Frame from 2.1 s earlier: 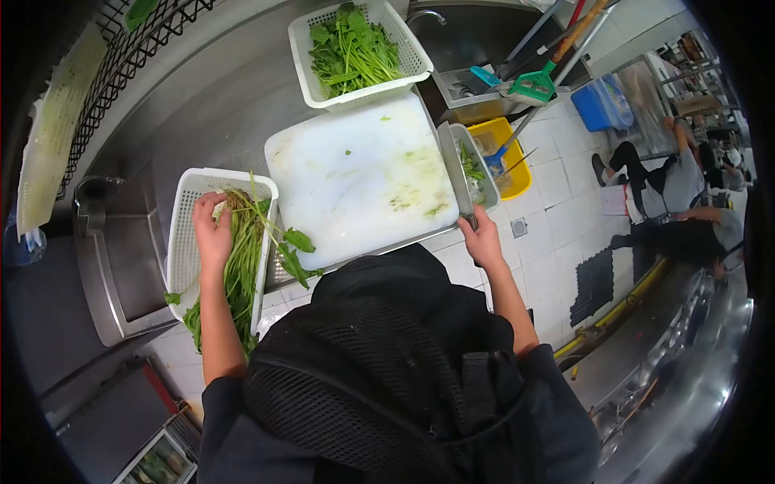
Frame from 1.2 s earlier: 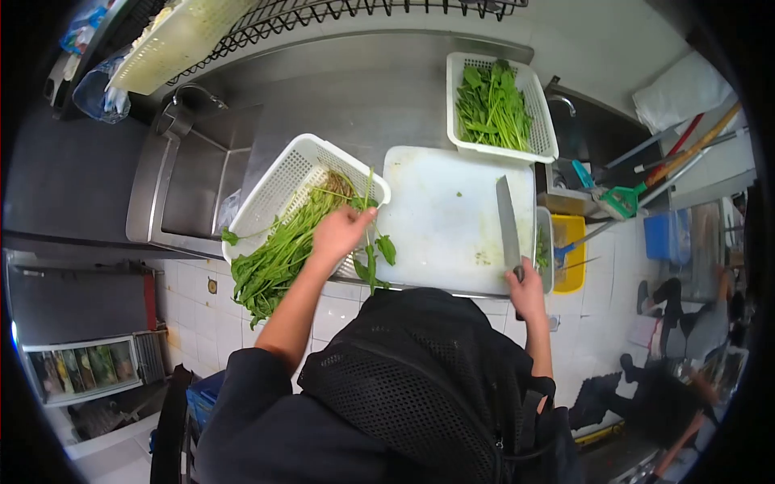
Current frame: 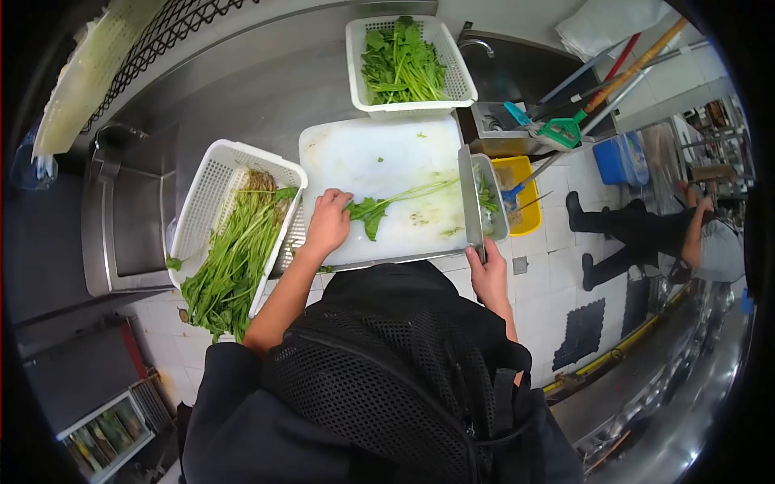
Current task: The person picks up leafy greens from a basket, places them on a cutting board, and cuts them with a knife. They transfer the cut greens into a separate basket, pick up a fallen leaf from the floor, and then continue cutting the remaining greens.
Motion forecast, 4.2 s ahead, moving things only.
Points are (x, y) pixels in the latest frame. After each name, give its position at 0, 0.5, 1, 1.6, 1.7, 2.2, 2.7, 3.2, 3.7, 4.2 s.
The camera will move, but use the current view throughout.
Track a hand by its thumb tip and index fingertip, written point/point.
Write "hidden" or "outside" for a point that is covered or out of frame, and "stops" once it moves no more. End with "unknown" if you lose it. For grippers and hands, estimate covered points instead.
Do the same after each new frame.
kitchen knife with dark handle: (471, 203) (464, 206) (486, 208) (441, 206) (441, 205) (473, 203) (458, 195) (457, 196) (447, 183) (431, 177)
leafy green stalk: (385, 203) (394, 193) (407, 186) (393, 185) (394, 186) (389, 187) (361, 95) (385, 78) hidden hidden
left hand: (344, 211)/(349, 193) (366, 186)/(371, 171) (385, 206)/(386, 200) (360, 201)/(364, 192) (357, 198)/(363, 185) (371, 203)/(378, 182) (364, 79)/(368, 75) (352, 81)/(362, 64) (226, 214)/(216, 209) (236, 241)/(229, 232)
right hand: (470, 247)/(477, 235) (464, 248)/(470, 238) (478, 250)/(484, 240) (451, 254)/(458, 244) (448, 252)/(457, 245) (472, 246)/(478, 242) (457, 241)/(465, 235) (456, 241)/(466, 230) (451, 230)/(455, 219) (443, 224)/(447, 208)

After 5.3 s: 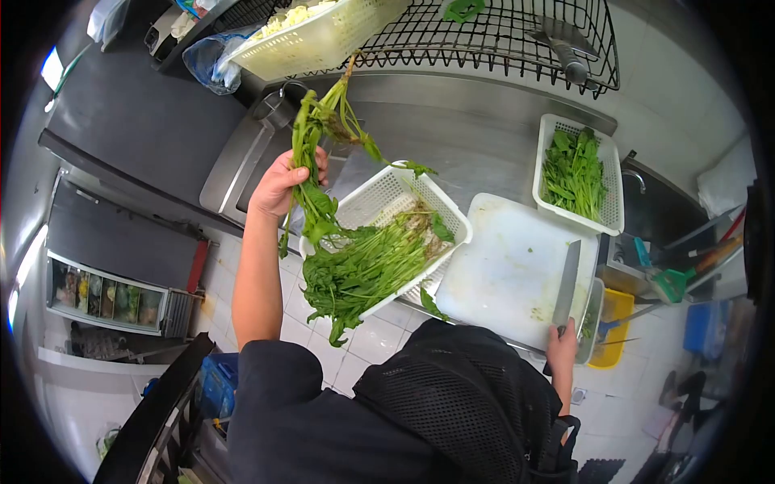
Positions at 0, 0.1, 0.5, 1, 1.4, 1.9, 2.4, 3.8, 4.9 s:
kitchen knife with dark handle: (567, 286) (566, 286) (567, 287) (568, 287) (546, 273) (572, 337) (572, 337) (556, 280) (585, 314)
bunch of leafy greens: (312, 163) (309, 161) (308, 161) (319, 168) (339, 168) (541, 195) (532, 217) (510, 238) (525, 277)
left hand: (305, 168)/(321, 154) (305, 164)/(322, 145) (299, 155)/(317, 138) (304, 147)/(320, 140) (319, 144)/(340, 137) (520, 172)/(546, 172) (525, 192)/(548, 194) (522, 189)/(537, 213) (530, 270)/(525, 265)
right hand: (554, 327)/(566, 316) (554, 326)/(566, 316) (552, 326)/(568, 315) (553, 326)/(566, 315) (539, 320)/(555, 300) (545, 251)/(548, 230) (523, 266)/(522, 259) (550, 331)/(567, 308) (556, 355)/(572, 346)

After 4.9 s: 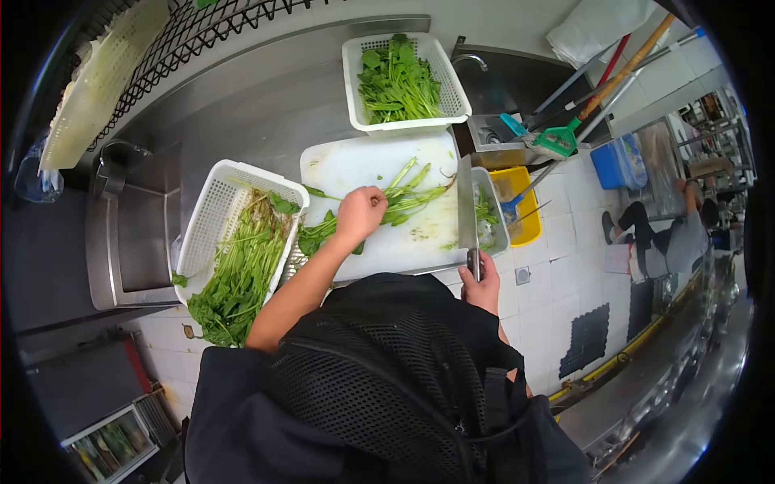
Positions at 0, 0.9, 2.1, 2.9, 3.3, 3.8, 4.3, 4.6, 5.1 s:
kitchen knife with dark handle: (467, 212) (511, 262) (465, 225) (474, 229) (451, 198) (441, 204) (483, 213) (458, 200) (433, 189)
bunch of leafy greens: (381, 208) (404, 213) (386, 205) (400, 210) (386, 211) (378, 219) (372, 222) (372, 222) (361, 222)
left hand: (385, 198)/(378, 196) (491, 182)/(503, 167) (390, 198)/(387, 189) (416, 184)/(415, 178) (393, 197)/(395, 185) (391, 208)/(397, 197) (364, 194)/(373, 181) (348, 199)/(353, 193) (347, 248)/(342, 237)
right hand: (460, 265)/(473, 247) (485, 308)/(501, 298) (459, 275)/(472, 257) (468, 280)/(478, 265) (461, 259)/(474, 236) (453, 255)/(462, 239) (478, 264)/(490, 249) (460, 252)/(475, 231) (441, 241)/(450, 216)

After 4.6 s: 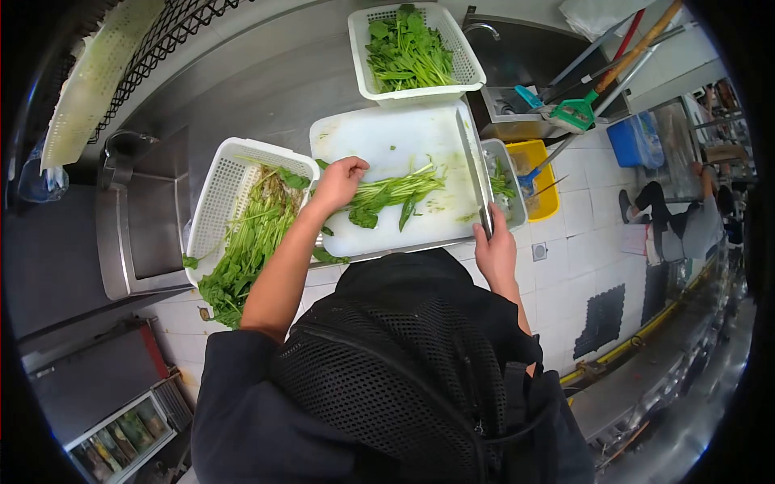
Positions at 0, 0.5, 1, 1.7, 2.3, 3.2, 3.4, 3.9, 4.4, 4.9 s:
kitchen knife with dark handle: (475, 169) (448, 158) (458, 165) (458, 165) (458, 165) (462, 160) (455, 160) (451, 153) (457, 140) (455, 160)
bunch of leafy greens: (385, 195) (374, 194) (378, 195) (378, 195) (369, 194) (390, 187) stops
wilted green leaf: hidden hidden (412, 134) (493, 127) hidden hidden hidden hidden hidden hidden
small green leaf: hidden hidden hidden hidden hidden hidden hidden (382, 161) (421, 165) hidden
left hand: (360, 170)/(365, 164) (360, 221)/(354, 210) (405, 145)/(405, 135) (430, 142)/(425, 125) (415, 186)/(421, 183) (385, 202)/(381, 194) (371, 198)/(370, 192) (378, 147)/(385, 147) (416, 146)/(424, 140) (395, 85)/(387, 82)
right hand: (478, 224)/(493, 202) (458, 212)/(466, 186) (417, 199)/(406, 168) (530, 139)/(523, 128) (485, 183)/(492, 162) (474, 213)/(477, 202) (466, 205)/(468, 196) (448, 193)/(450, 181) (431, 186)/(437, 155) (467, 210)/(471, 198)

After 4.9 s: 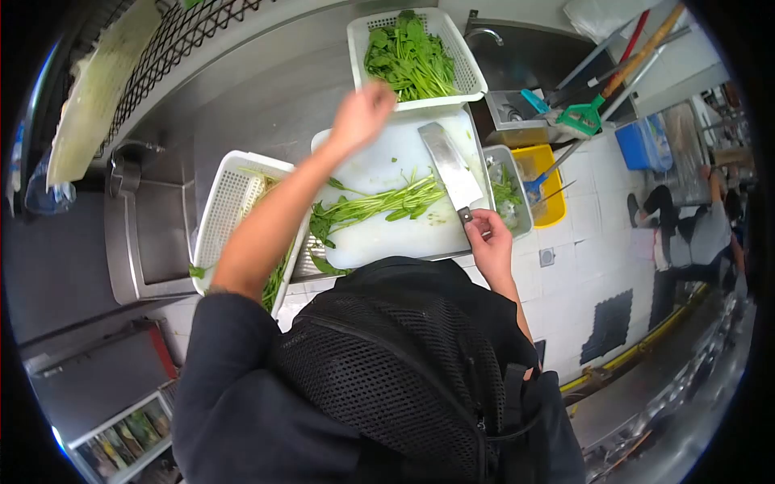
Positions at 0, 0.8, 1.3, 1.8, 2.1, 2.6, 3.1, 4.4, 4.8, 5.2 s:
kitchen knife with dark handle: (454, 174) (477, 189) (468, 180) (457, 170) (459, 174) (462, 181) stops
bunch of leafy greens: (375, 206) (384, 207) (362, 215) (362, 215) (362, 215) (390, 196) (406, 192) (385, 199) (394, 203) (394, 203)
thin bent green stem: hidden hidden (371, 147) (332, 129) (453, 130) hidden hidden hidden hidden hidden
small leafy sprig: hidden hidden hidden hidden hidden hidden hidden (422, 183) (448, 159) (542, 142)
long stem with narrow leaf: hidden hidden hidden hidden hidden hidden hidden hidden (377, 194) (318, 151)
left hand: (393, 99)/(386, 95) (404, 181)/(407, 172) (355, 154)/(364, 139) (329, 128)/(338, 99) (452, 143)/(462, 108) (370, 181)/(370, 169) (388, 185)/(388, 182) (383, 224)/(382, 221) (371, 218)/(370, 215) (316, 162)/(326, 160)
right hand: (467, 224)/(471, 212) (481, 226)/(489, 209) (478, 225)/(490, 202) (465, 216)/(475, 189) (431, 181)/(444, 141) (515, 183)/(523, 167) (438, 173)/(439, 161) (436, 189)/(431, 170) (467, 170)/(472, 154) (571, 155)/(577, 142)

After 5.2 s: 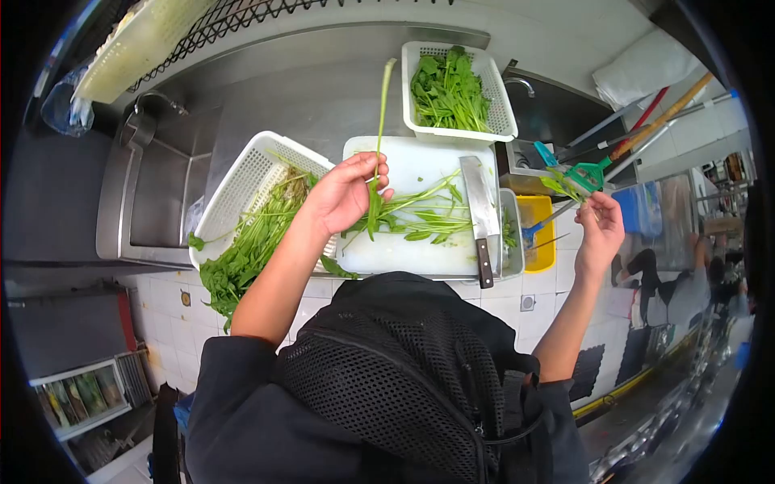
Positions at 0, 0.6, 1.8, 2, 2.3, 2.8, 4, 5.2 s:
long stem with narrow leaf: (379, 148) (436, 166) hidden hidden hidden hidden hidden hidden
slender green stem: hidden hidden (446, 182) (463, 157) (484, 166) hidden hidden hidden
long pale green stalk: hidden hidden hidden hidden hidden (429, 191) (466, 176) (521, 222)
left hand: (374, 157)/(383, 158) (425, 126)/(428, 130) (431, 182)/(431, 177) (455, 161)/(453, 161) (501, 157)/(497, 155) (414, 198)/(410, 193) (415, 152)/(428, 159) (371, 182)/(382, 166)
right hand: (585, 201)/(591, 191) (524, 266)/(530, 256) (501, 216)/(503, 207) (501, 188)/(509, 167) (473, 184)/(468, 174) (528, 226)/(523, 223) (515, 169)/(506, 164) (538, 249)/(533, 243)

